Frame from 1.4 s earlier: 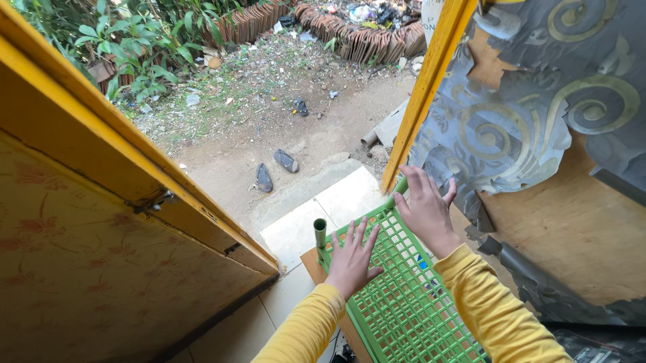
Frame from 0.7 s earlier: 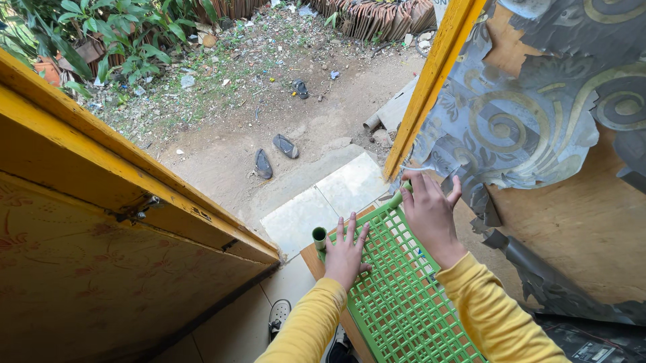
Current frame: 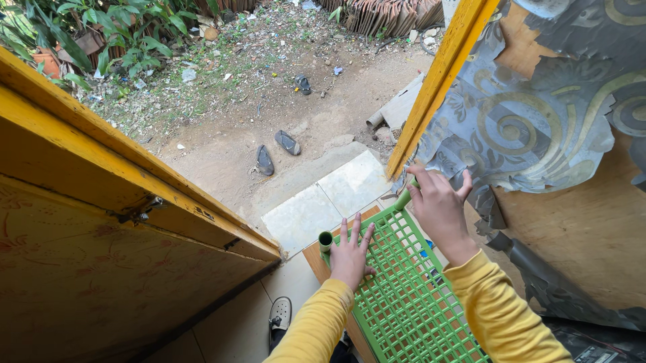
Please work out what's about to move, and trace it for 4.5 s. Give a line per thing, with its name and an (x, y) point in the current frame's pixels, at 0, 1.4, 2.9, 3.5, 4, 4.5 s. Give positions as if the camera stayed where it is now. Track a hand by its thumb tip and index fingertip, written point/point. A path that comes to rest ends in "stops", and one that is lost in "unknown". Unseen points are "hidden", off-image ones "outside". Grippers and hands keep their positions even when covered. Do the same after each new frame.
right hand: (409, 186)/(409, 172) (420, 190)/(423, 180) (414, 206)/(415, 197) (418, 197)/(431, 194) (403, 192)/(409, 187) (419, 196)/(427, 193)

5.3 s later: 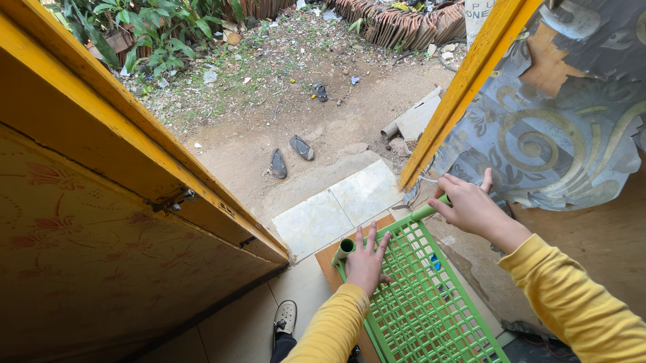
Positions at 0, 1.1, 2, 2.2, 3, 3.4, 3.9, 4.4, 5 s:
green plastic tube: (429, 210) (438, 217) (454, 210) (465, 222) (455, 244) (465, 249) (456, 285) (432, 343) outside
left hand: (388, 285)/(389, 231) (389, 283)/(389, 229) (387, 282)/(387, 228) (386, 276)/(386, 228) (407, 220)/(417, 204) (421, 229)/(425, 216) (397, 247)/(414, 238) (383, 286)/(396, 281) outside
right hand: (432, 202)/(440, 200) (442, 222)/(450, 218) (463, 225)/(469, 220) (477, 240)/(482, 233) (474, 274)/(473, 248) (489, 280)/(497, 259) (473, 320)/(486, 303) outside outside

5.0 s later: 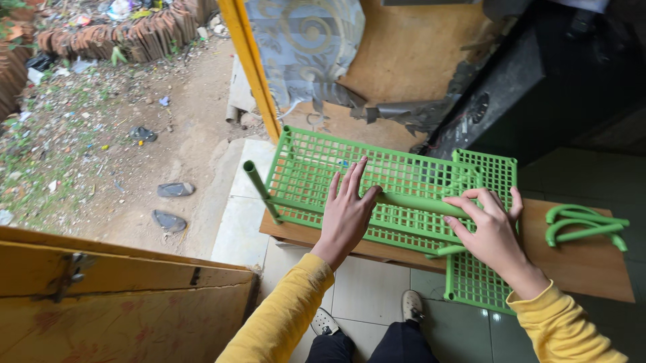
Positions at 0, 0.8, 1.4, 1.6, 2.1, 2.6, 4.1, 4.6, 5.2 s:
green plastic tube: (424, 205) outside (624, 228) (611, 233) (601, 226) (584, 230) (638, 216) outside hidden
left hand: (371, 201)/(375, 190) (589, 232)/(590, 218) (575, 249)/(582, 223) (565, 252)/(570, 230) (551, 253)/(556, 233) (545, 253)/(547, 232) (575, 247)/(576, 212) (574, 237)/(579, 198) (477, 247)/(470, 209)
right hand: (446, 220)/(447, 204) outside outside (634, 240)/(632, 232) (623, 233)/(621, 225) (604, 231)/(599, 225) (606, 229)/(607, 208) (609, 222)/(608, 193) (507, 244)/(496, 209)

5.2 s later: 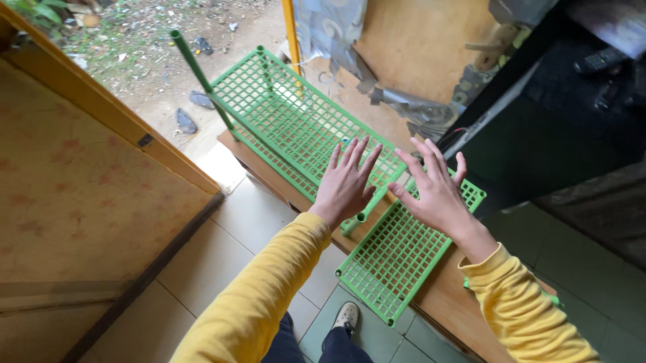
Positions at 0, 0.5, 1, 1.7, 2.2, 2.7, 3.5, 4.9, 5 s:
green plastic tube: (192, 63) (192, 63) (192, 63) (192, 63) (200, 79) (201, 81) (199, 85) (211, 92) (212, 90)
left hand: (374, 189)/(378, 143) (249, 151)/(240, 109) (201, 132)/(192, 95) (191, 114)/(178, 85) (210, 117)/(199, 94) (232, 124)/(220, 108) (240, 122)/(226, 105) stops
right hand: (391, 186)/(400, 151) (269, 152)/(267, 115) (223, 134)/(223, 96) (198, 87)/(186, 52) (199, 76)/(200, 67) (200, 79)/(200, 71) (195, 80)/(200, 74) (210, 97)/(205, 83) (213, 98)/(208, 72)

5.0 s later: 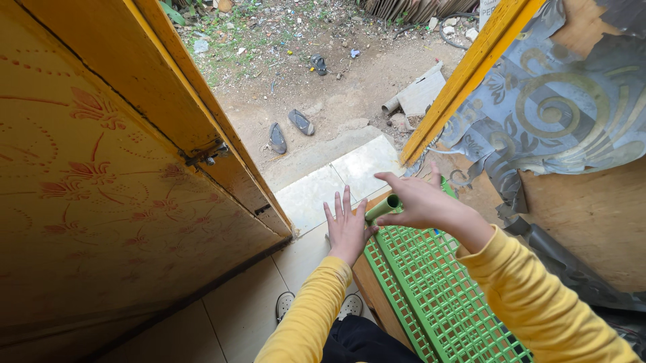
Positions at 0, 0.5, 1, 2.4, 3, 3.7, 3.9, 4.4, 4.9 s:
left hand: (378, 230)/(364, 198) (384, 214)/(388, 193) (384, 211)/(385, 199) (382, 213)/(384, 198) (384, 211)/(389, 195) (384, 209)/(383, 196) (380, 212)/(380, 197) (375, 229)/(356, 204) (375, 228)/(356, 203)
right hand: (382, 227)/(381, 176) (396, 257)/(387, 207) (394, 256)/(385, 208) (396, 258)/(388, 208) (382, 203)/(396, 188) (381, 206)/(392, 190) (380, 202)/(390, 187) (372, 205)/(384, 184) (379, 199)/(391, 178)

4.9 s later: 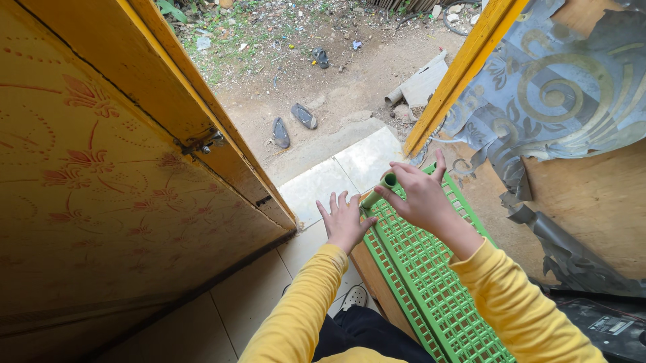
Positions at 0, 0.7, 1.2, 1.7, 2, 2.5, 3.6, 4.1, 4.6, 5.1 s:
green plastic tube: (376, 194) (382, 199) (374, 192) (381, 201) (384, 190) (369, 202) (383, 203) (384, 186) (405, 202) (444, 249)
left hand: (376, 221)/(357, 197) (378, 222)/(356, 197) (378, 220)/(357, 198) (378, 220)/(356, 198) (378, 221)/(357, 200) (370, 223)/(359, 202) (377, 220)/(355, 195) (354, 187)/(355, 154) (367, 179)/(370, 169) (400, 214)/(412, 201)
right hand: (378, 190)/(389, 169) (386, 201)/(396, 187) (370, 183)/(384, 180) (384, 206)/(395, 193) (386, 183)/(398, 167) (358, 203)/(370, 196) (386, 222)/(387, 207) (392, 209)/(394, 190) (416, 229)/(424, 212) (462, 285)/(477, 276)

